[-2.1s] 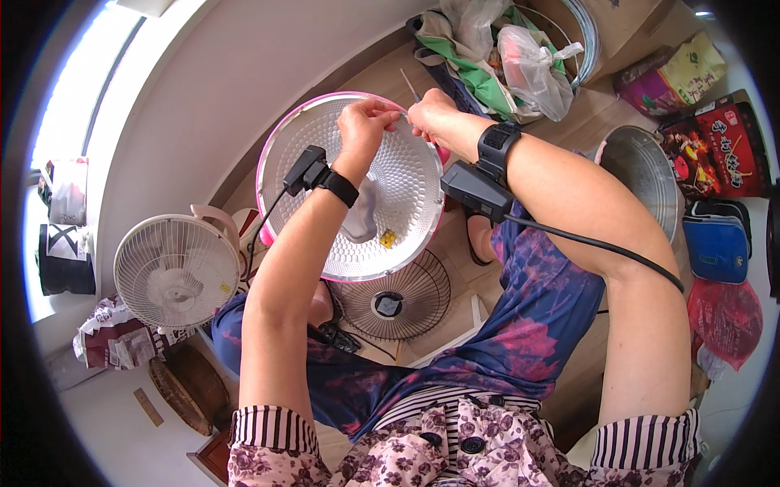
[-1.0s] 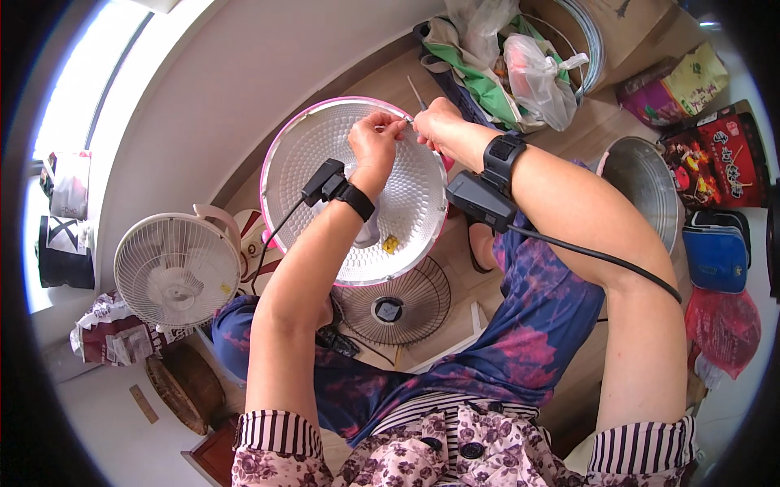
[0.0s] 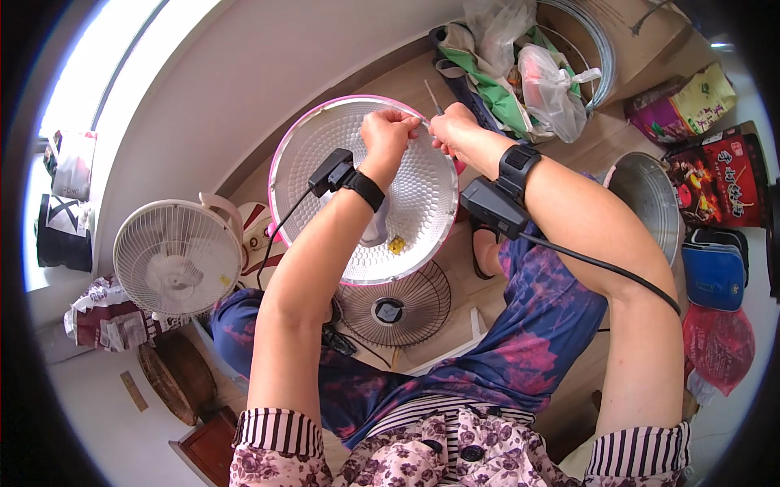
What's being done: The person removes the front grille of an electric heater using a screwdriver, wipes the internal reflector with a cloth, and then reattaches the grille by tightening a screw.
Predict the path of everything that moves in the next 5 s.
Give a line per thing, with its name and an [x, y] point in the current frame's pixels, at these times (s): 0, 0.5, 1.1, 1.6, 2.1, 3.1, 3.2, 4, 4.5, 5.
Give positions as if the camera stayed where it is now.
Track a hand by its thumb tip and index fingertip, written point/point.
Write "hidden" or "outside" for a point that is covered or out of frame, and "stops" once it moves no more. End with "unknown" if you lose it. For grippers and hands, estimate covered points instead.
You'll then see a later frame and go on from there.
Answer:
red-handled screwdriver: [440, 111] [438, 112] [454, 104] [473, 126] [462, 126] [450, 114] [450, 114] [447, 111] [446, 113] [438, 109]
left hand: [414, 119]/[411, 122] [414, 118]/[412, 105] [416, 117]/[414, 108] stops
right hand: [434, 125]/[433, 137] [430, 125]/[431, 137] [451, 115]/[454, 117] [482, 133]/[476, 122] [467, 132]/[462, 117] [454, 115]/[453, 106] [454, 115]/[453, 106] [451, 111]/[451, 103] [448, 114]/[448, 105] [435, 107]/[437, 98]

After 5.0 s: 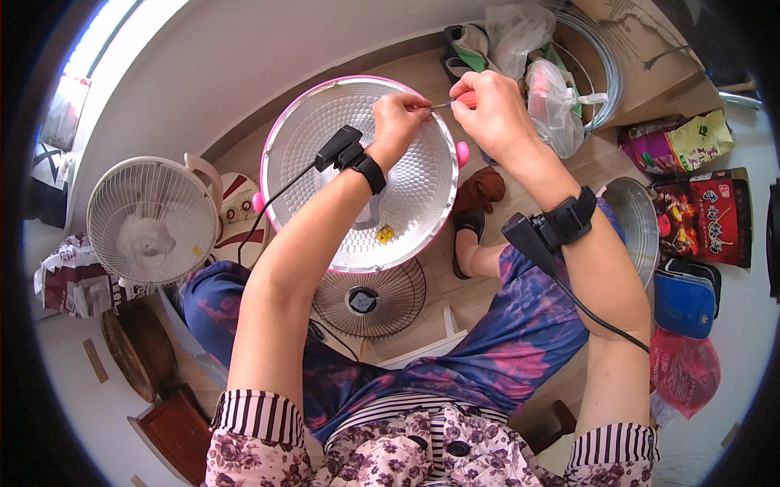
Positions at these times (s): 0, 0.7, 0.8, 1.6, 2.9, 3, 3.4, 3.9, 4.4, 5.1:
red-handled screwdriver: [459, 102] [453, 88] [453, 89] [447, 92] [442, 88] [443, 88] [439, 90] stops
right hand: [458, 100]/[461, 91] [442, 87]/[457, 75] [442, 88]/[456, 76] [444, 93]/[450, 82] [453, 86]/[445, 73] [451, 86]/[451, 74] [446, 85]/[438, 71] [440, 88]/[441, 69] [443, 86]/[442, 71] [440, 94]/[435, 75]

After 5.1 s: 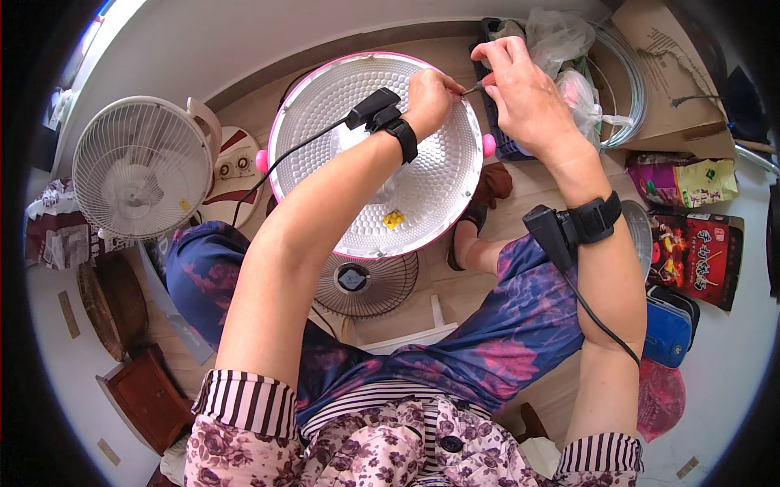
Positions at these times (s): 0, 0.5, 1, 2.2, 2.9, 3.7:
right hand: [487, 83]/[488, 63] [474, 75]/[489, 63] [492, 84]/[487, 66] [473, 85]/[483, 70] [476, 84]/[489, 77] [475, 85]/[477, 74]

